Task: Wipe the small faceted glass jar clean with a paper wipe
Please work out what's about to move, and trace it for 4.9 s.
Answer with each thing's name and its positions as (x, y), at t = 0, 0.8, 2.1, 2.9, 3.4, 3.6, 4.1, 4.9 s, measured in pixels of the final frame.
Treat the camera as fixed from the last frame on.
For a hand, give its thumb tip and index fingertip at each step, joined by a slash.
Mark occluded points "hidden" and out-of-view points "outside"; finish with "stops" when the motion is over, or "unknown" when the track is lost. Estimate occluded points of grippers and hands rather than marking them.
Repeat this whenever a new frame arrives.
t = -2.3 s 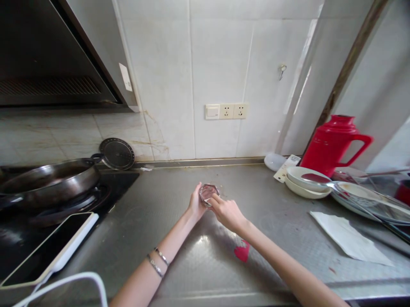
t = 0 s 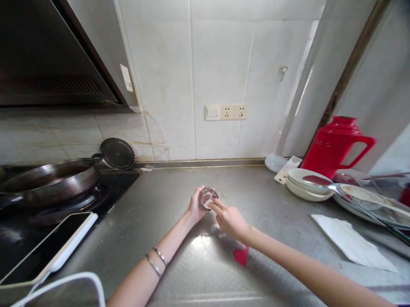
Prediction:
small faceted glass jar: (209, 199) (211, 202) (214, 196) (213, 207) (209, 201) (208, 199) (209, 207) (214, 200)
small folded white paper wipe: (208, 204) (213, 206) (212, 198) (216, 208) (206, 199) (207, 198) (210, 212) (211, 205)
left hand: (204, 187)/(213, 191) (202, 185)/(215, 191) (203, 186)/(218, 189) (214, 192)/(220, 198) unknown
right hand: (220, 214)/(208, 208) (218, 211)/(218, 213) (213, 209)/(208, 203) (227, 214)/(220, 212) (204, 214)/(201, 209) (206, 210)/(202, 207) (218, 216)/(218, 218) (223, 223)/(209, 212)

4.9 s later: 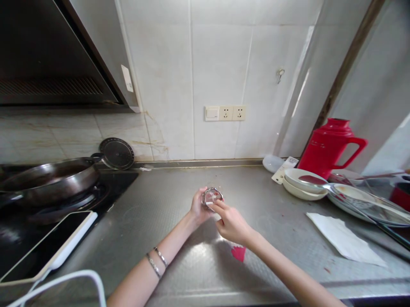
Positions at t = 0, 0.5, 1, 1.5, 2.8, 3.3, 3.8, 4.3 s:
small faceted glass jar: (213, 199) (210, 195) (209, 201) (205, 196) (205, 199) (202, 194) (209, 201) (205, 196)
small folded white paper wipe: (209, 204) (209, 198) (212, 204) (204, 201) (206, 200) (200, 198) (211, 205) (205, 200)
left hand: (207, 188)/(216, 194) (202, 184)/(215, 188) (205, 186)/(218, 194) (200, 186)/(208, 190) (202, 187)/(209, 192) (194, 186)/(204, 187) (201, 184)/(212, 193) (201, 185)/(208, 189)
right hand: (222, 221)/(208, 210) (211, 206)/(207, 205) (220, 207)/(218, 209) (213, 213)/(201, 205) (219, 211)/(209, 206) (201, 207)/(196, 199) (219, 207)/(215, 209) (219, 210)/(206, 205)

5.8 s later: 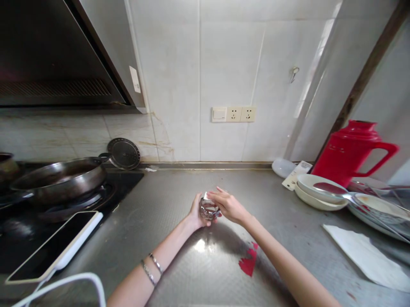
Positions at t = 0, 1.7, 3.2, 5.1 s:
small folded white paper wipe: (206, 196) (203, 200) (209, 196) (211, 211)
left hand: (203, 193)/(216, 205) (205, 196)/(215, 203) (210, 197)/(223, 206) unknown
right hand: (215, 201)/(204, 196) (209, 209)/(200, 202) (220, 200)/(208, 198) (224, 221)/(212, 214)

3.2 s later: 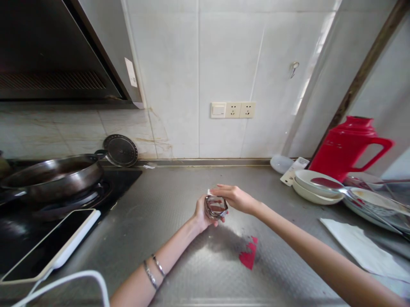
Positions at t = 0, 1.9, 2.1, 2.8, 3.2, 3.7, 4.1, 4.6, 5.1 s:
small faceted glass jar: (217, 206) hidden hidden (213, 204) (214, 208) (208, 200) (207, 199) (210, 201) (217, 195)
small folded white paper wipe: (209, 192) (212, 207) (213, 209) (207, 209) (208, 194) (226, 195) (225, 204) (225, 207) (226, 198)
right hand: (220, 196)/(208, 194) (224, 216)/(212, 210) (222, 217)/(211, 215) (218, 222)/(205, 212) (218, 203)/(207, 197) (226, 194)/(222, 192) (219, 193)/(218, 201) (218, 196)/(217, 202) (222, 192)/(224, 199)

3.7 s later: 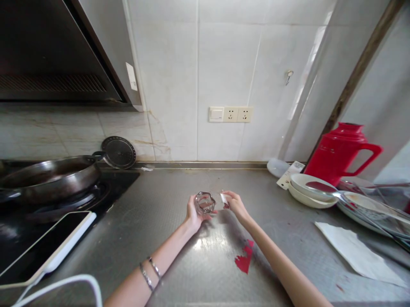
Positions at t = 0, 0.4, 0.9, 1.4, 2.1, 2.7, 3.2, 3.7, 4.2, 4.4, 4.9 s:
small faceted glass jar: (205, 203) (205, 202) (207, 204) (214, 198) (214, 197) (207, 198) (211, 202) (210, 205) stops
small folded white paper wipe: (224, 198) (222, 207) (222, 211) (223, 201) (223, 198) (227, 195) (220, 191) (209, 196) (211, 196) (208, 201) (210, 197)
left hand: (198, 196)/(209, 195) (198, 193)/(209, 195) (199, 191)/(214, 196) (218, 206)/(210, 187) (219, 210)/(206, 184) (214, 208)/(204, 186) (217, 216)/(210, 193) (215, 217)/(212, 195) stops
right hand: (223, 197)/(219, 195) (216, 196)/(215, 204) (215, 199)/(214, 205) (219, 195)/(221, 202) (216, 197)/(217, 198) (232, 191)/(224, 187) (222, 193)/(216, 190) (216, 205)/(207, 199) (219, 202)/(210, 197) (218, 210)/(207, 204) (218, 206)/(210, 199)

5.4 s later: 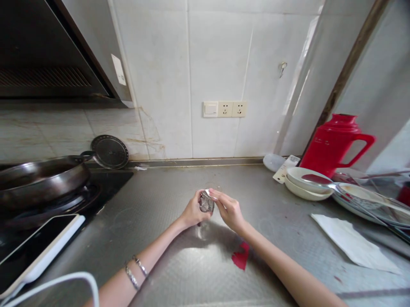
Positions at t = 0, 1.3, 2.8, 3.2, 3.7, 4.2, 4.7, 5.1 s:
small folded white paper wipe: (208, 193) (204, 197) (202, 200) (205, 196) (201, 200) (206, 194) (210, 189) (211, 190)
left hand: (210, 214)/(208, 193) (213, 213)/(208, 193) (214, 214)/(209, 195) (214, 214)/(211, 196) (213, 213)/(211, 197) (215, 208)/(213, 195) stops
right hand: (216, 201)/(207, 195) (212, 205)/(203, 200) (215, 206)/(202, 202) (215, 205)/(203, 202) (215, 207)/(202, 204) (217, 202)/(207, 197) (218, 199)/(209, 194) (218, 198)/(210, 193)

